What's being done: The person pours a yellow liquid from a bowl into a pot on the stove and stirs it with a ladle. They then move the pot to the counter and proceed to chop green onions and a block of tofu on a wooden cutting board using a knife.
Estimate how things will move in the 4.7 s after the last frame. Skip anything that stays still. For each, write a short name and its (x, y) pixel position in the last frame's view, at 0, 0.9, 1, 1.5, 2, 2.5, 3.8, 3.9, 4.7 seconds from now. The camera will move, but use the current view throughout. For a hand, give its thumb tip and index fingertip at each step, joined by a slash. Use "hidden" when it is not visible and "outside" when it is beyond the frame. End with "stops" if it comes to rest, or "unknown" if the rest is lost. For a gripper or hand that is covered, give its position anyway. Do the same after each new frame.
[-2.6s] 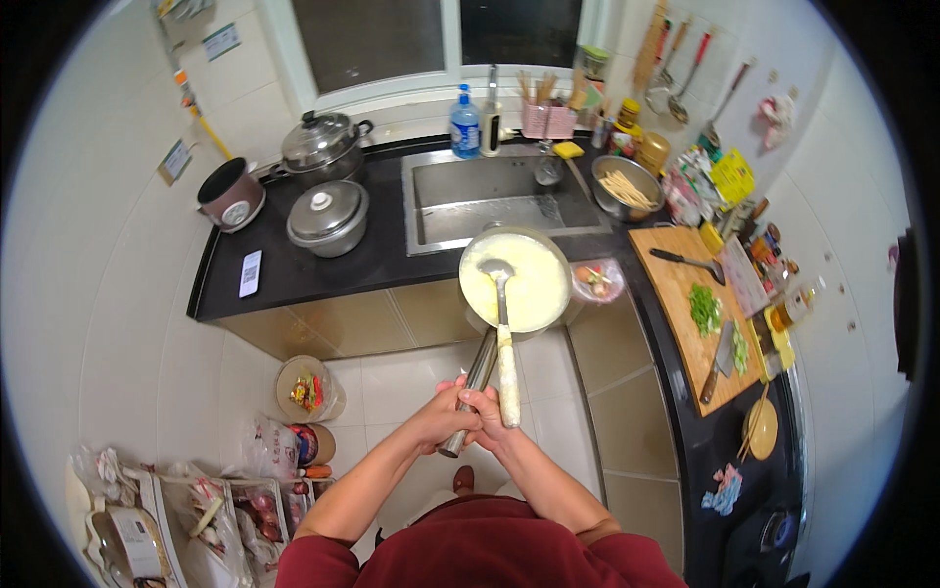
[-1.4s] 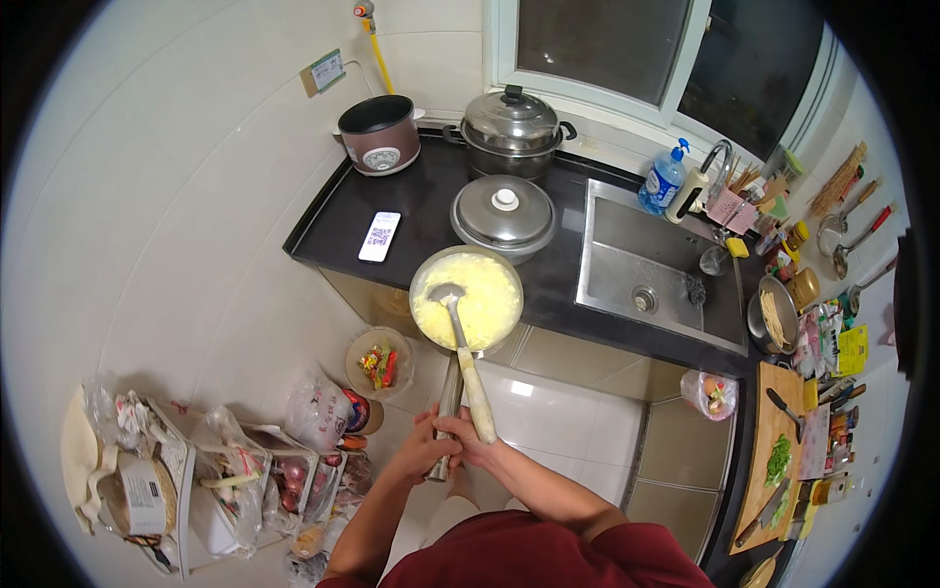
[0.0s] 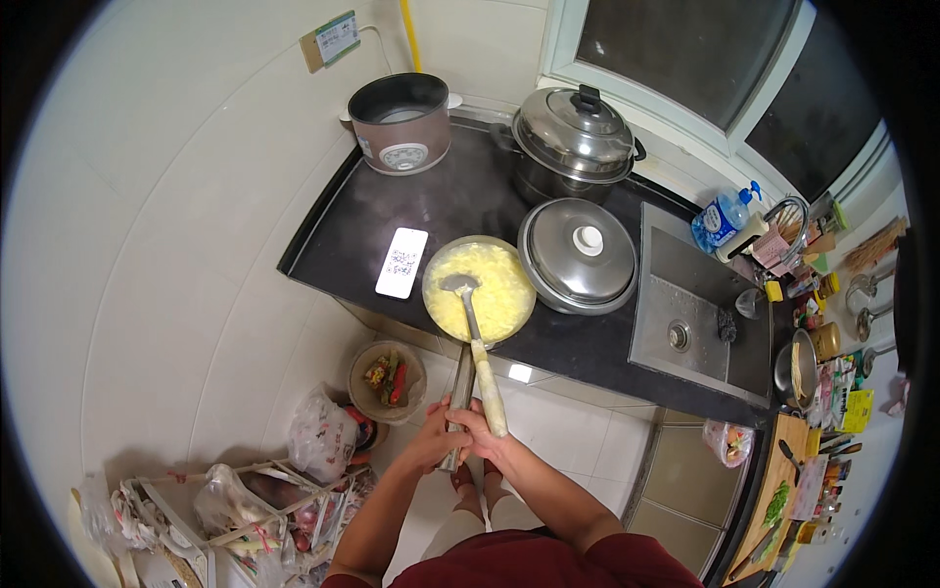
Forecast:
steel saucepan of egg soup: (479, 291) (477, 247) (481, 245) (480, 237) (477, 231) (472, 225) hidden hidden hidden
metal ladle with cream handle: (477, 343) (478, 292) (481, 289) (474, 277) (472, 271) (465, 267) hidden hidden hidden
smartphone: (401, 263) (401, 263) (401, 263) (403, 259) (367, 240) (363, 231) hidden hidden hidden
left hand: (471, 436)/(475, 424) (460, 370)/(466, 374) (433, 375)/(435, 377) (407, 302)/(377, 256) (370, 281)/(338, 240) (373, 256)/(349, 230) (731, 489)/(740, 479) (744, 476)/(752, 467) (744, 576)/(746, 574)
right hand: (445, 412)/(439, 402) (449, 357)/(445, 353) (452, 353)/(449, 349) (443, 340)/(441, 336) (434, 328)/(429, 329) (470, 380)/(462, 371) (694, 568)/(693, 568) (709, 569)/(710, 571) outside

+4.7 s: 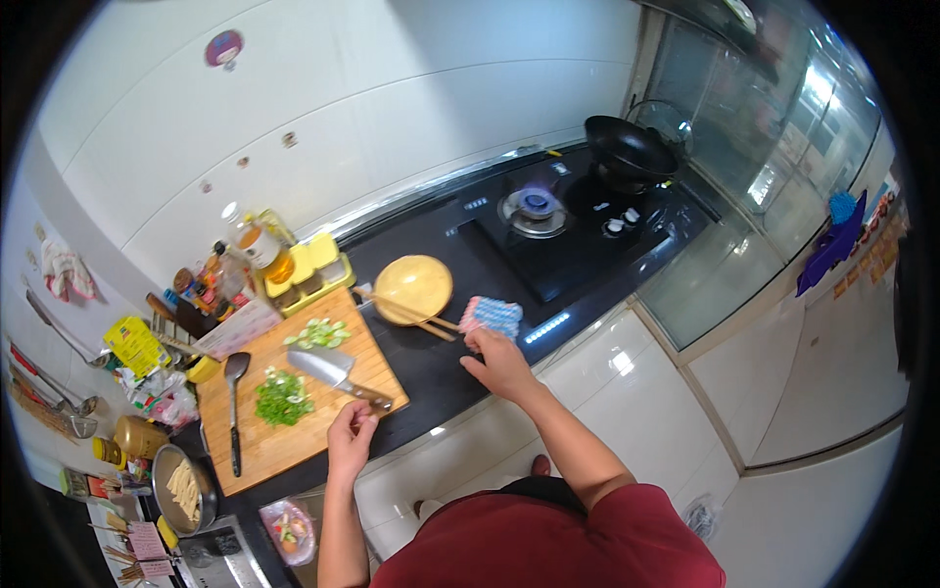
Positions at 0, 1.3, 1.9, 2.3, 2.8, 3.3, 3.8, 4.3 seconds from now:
black wok: (630, 148) (637, 146) (581, 151) (549, 165) (540, 171) (540, 172) stops
left hand: (373, 417)/(368, 405) (677, 202)/(677, 210) (649, 205)/(648, 209) (622, 210)/(625, 214) (616, 208)/(619, 211) (619, 205)/(623, 210) (622, 208)/(622, 211) (634, 217)/(627, 216)
right hand: (466, 359)/(470, 342) (685, 227)/(688, 222) (668, 233)/(660, 221) (646, 237)/(637, 224) (641, 232)/(632, 223) (642, 228)/(634, 222) (646, 225)/(641, 221) (576, 163)/(575, 164)

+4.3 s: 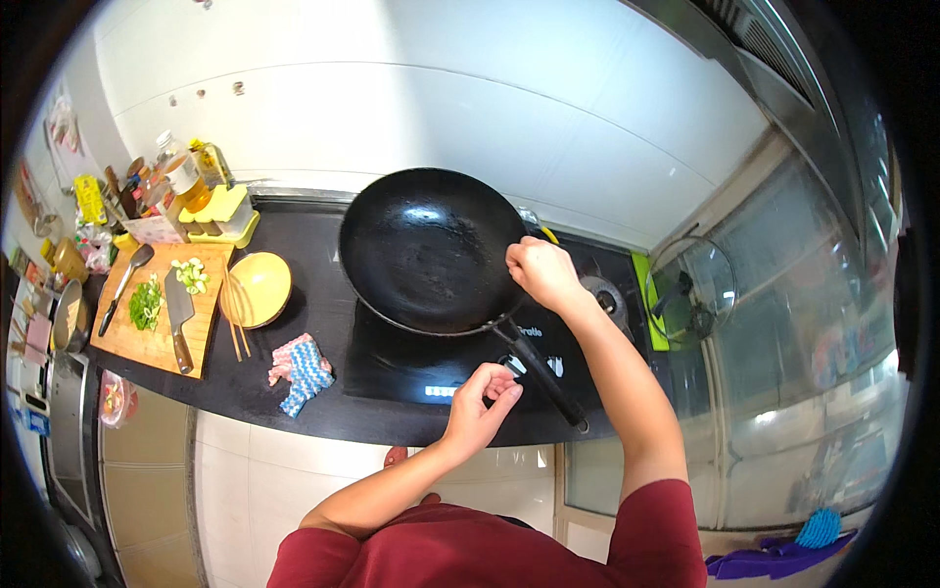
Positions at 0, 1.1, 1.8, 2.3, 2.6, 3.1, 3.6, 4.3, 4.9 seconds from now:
left hand: (517, 388)/(510, 380) (424, 371)/(414, 359) (421, 368)/(409, 355) (413, 361)/(404, 351) (407, 366)/(399, 353) (413, 367)/(407, 357) (432, 387)/(425, 375) (382, 426)/(376, 416) (280, 435)/(276, 428)
right hand: (517, 265)/(517, 265) (499, 235)/(503, 231) (494, 250)/(496, 244) (508, 238)/(499, 235) (503, 263)/(499, 264) (505, 227)/(498, 231) (529, 224)/(481, 231) (399, 389)/(374, 365) (329, 366)/(328, 355)

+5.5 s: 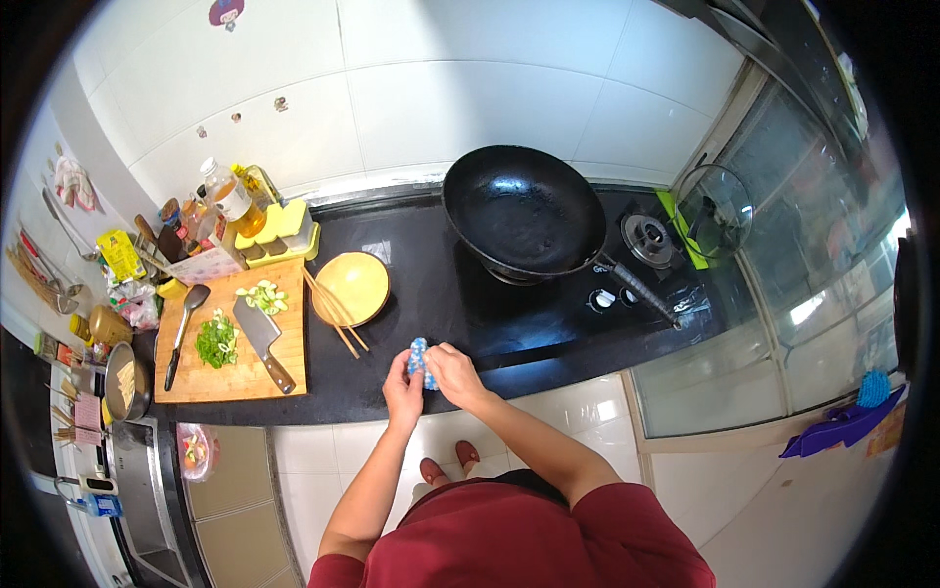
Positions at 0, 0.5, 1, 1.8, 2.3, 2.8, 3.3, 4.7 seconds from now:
cleaver with wooden handle: (260, 337) (260, 337) (260, 337) (260, 337) (251, 325) (277, 322) (259, 319) (212, 369)
left hand: (420, 369)/(412, 350) (408, 373)/(401, 364) (384, 394)/(379, 387) (264, 436)/(261, 428) (198, 419)/(193, 413) (189, 376)/(183, 364) (178, 365)/(168, 350) (201, 367)/(196, 352)
right hand: (427, 359)/(430, 359) (420, 356)/(427, 349) (407, 373)/(404, 352) (287, 407)/(295, 410) (258, 375)/(257, 366) (292, 356)/(292, 345) (265, 347)/(271, 333) (239, 395)/(238, 381)

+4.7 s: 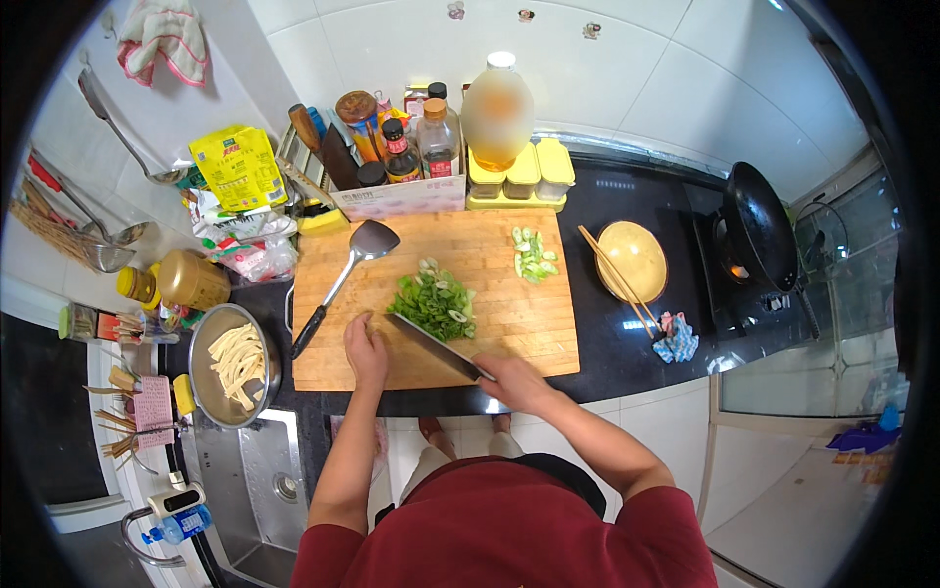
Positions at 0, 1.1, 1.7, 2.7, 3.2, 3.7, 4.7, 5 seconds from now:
cleaver with wooden handle: (438, 348) (436, 303) (408, 327) (420, 314) (418, 315) (455, 300) (445, 301) (433, 300)
bunch of tofu strips: (238, 363) (250, 358) (259, 359) (208, 347) (158, 342) (314, 302) (401, 324) (399, 326)
pile of chopped green onions: (433, 303) (463, 280) stops
left hand: (375, 335)/(369, 316) (255, 381)/(228, 348) (268, 368)/(253, 341) (198, 357)/(183, 346) (148, 351)/(130, 330) (301, 310)/(288, 290) (400, 339)/(392, 316) (401, 345)/(391, 317)
right hand: (485, 381)/(477, 361) (468, 336)/(465, 320) (448, 368)/(445, 352) (457, 362)/(453, 343) (450, 354)/(444, 338) (476, 336)/(475, 322) (481, 347)/(482, 335) (471, 341)/(472, 337)

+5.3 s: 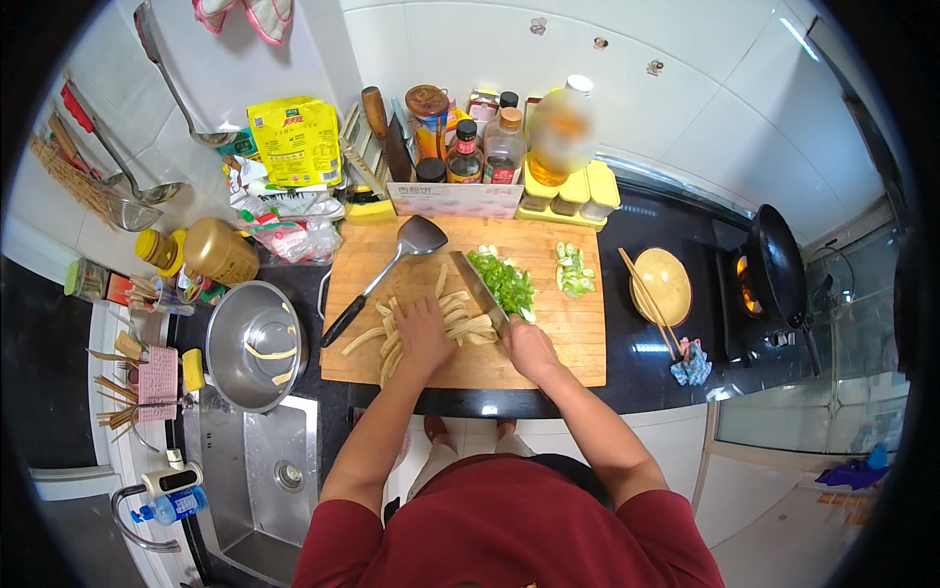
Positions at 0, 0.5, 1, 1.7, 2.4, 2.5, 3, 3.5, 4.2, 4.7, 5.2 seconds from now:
cleaver with wooden handle: (482, 295) (477, 311) (466, 297) (506, 304) (484, 326) (477, 328) (458, 309) (473, 299) (441, 301) (448, 312) (427, 313)
left hand: (451, 337)/(433, 301) (448, 328)/(437, 306) (452, 339)/(439, 304) (413, 285)/(396, 275) (446, 352)/(430, 310) (446, 350)/(432, 312) (446, 347)/(439, 317) (446, 343)/(421, 291) (431, 343)/(422, 314) (430, 351)/(406, 307) (428, 347)/(414, 320)
right hand: (511, 335)/(516, 333) (511, 357)/(517, 353) (494, 336)/(499, 334) (534, 353)/(542, 346) (519, 373)/(526, 368) (515, 373)/(519, 366) (494, 350)/(496, 347) (504, 346)/(511, 340) (474, 343)/(476, 339) (481, 350)/(492, 345) (468, 349)/(466, 340)

